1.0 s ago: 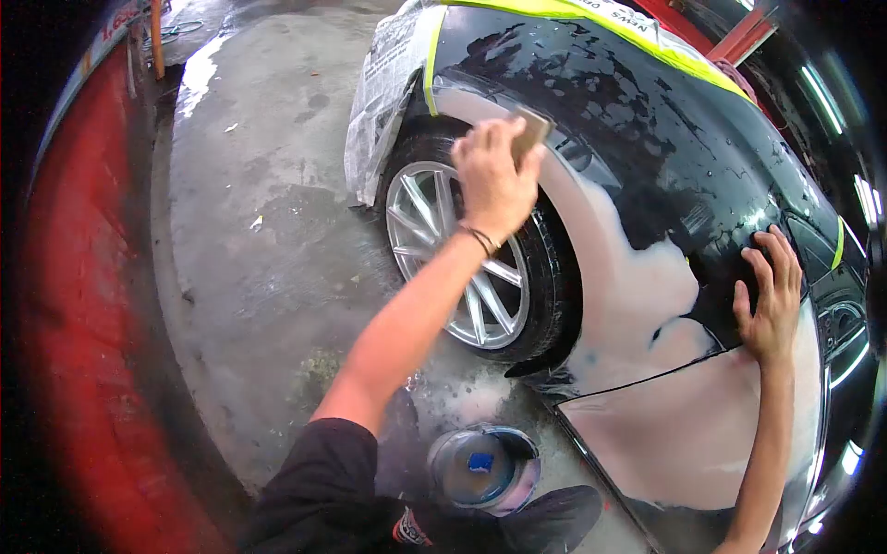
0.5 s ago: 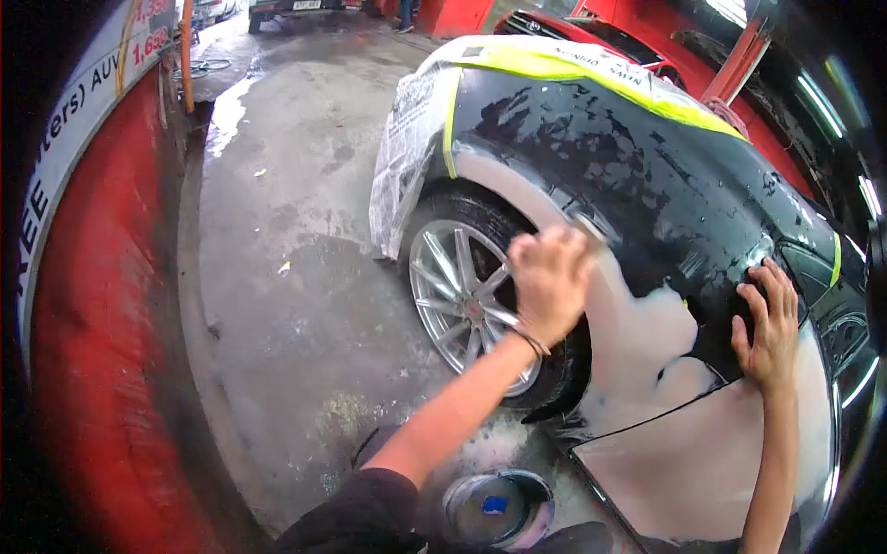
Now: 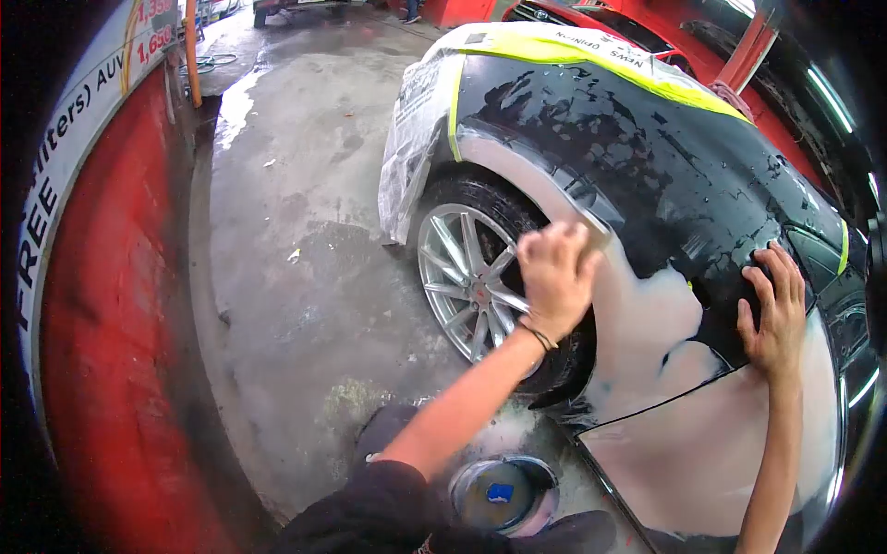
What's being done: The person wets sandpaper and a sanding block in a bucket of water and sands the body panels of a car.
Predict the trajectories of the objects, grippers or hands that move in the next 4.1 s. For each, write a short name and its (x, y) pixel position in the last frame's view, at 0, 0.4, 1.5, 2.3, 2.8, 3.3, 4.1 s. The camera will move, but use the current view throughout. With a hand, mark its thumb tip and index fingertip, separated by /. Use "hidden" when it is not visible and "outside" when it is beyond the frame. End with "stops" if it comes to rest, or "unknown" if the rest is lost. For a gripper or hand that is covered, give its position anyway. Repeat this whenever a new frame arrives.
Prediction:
sanding block wrapped in sandpaper: (588, 240) (543, 201) (615, 365) (500, 388) (506, 385) (657, 354) (682, 288)
left hand: (592, 255)/(579, 231) (565, 214)/(544, 199) (621, 381)/(614, 363) (509, 394)/(498, 377) (515, 391)/(504, 374) (657, 372)/(655, 353) (688, 303)/(683, 284)
right hand: (754, 302)/(754, 271) (753, 297)/(752, 268) (752, 309)/(756, 279) (479, 510)/(482, 508) (640, 413)/(639, 401) (764, 284)/(767, 253) (767, 293)/(775, 264)

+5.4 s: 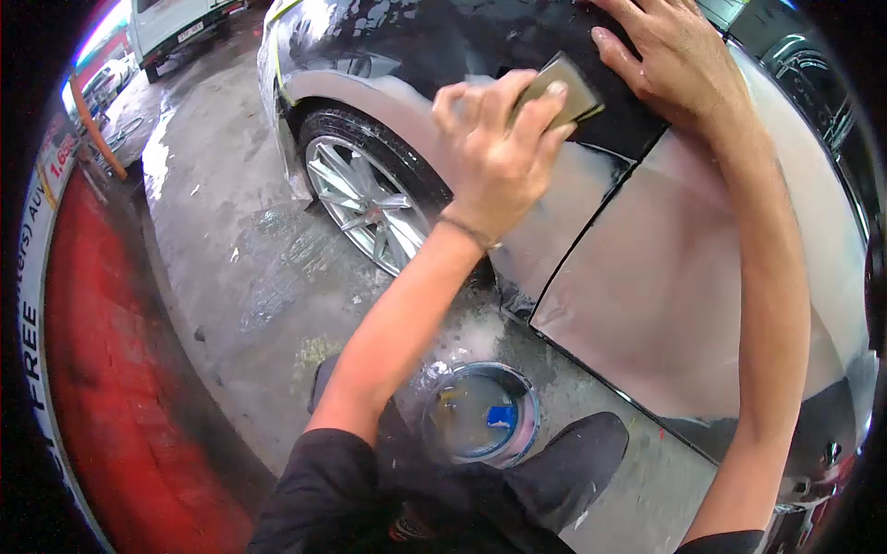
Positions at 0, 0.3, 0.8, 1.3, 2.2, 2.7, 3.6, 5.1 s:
sanding block wrapped in sandpaper: (553, 100) (568, 111) (501, 74) (360, 50) (54, 324) hidden hidden hidden
left hand: (558, 130)/(558, 97) (569, 142)/(572, 111) (516, 101)/(496, 68) (383, 46)/(357, 53) unknown

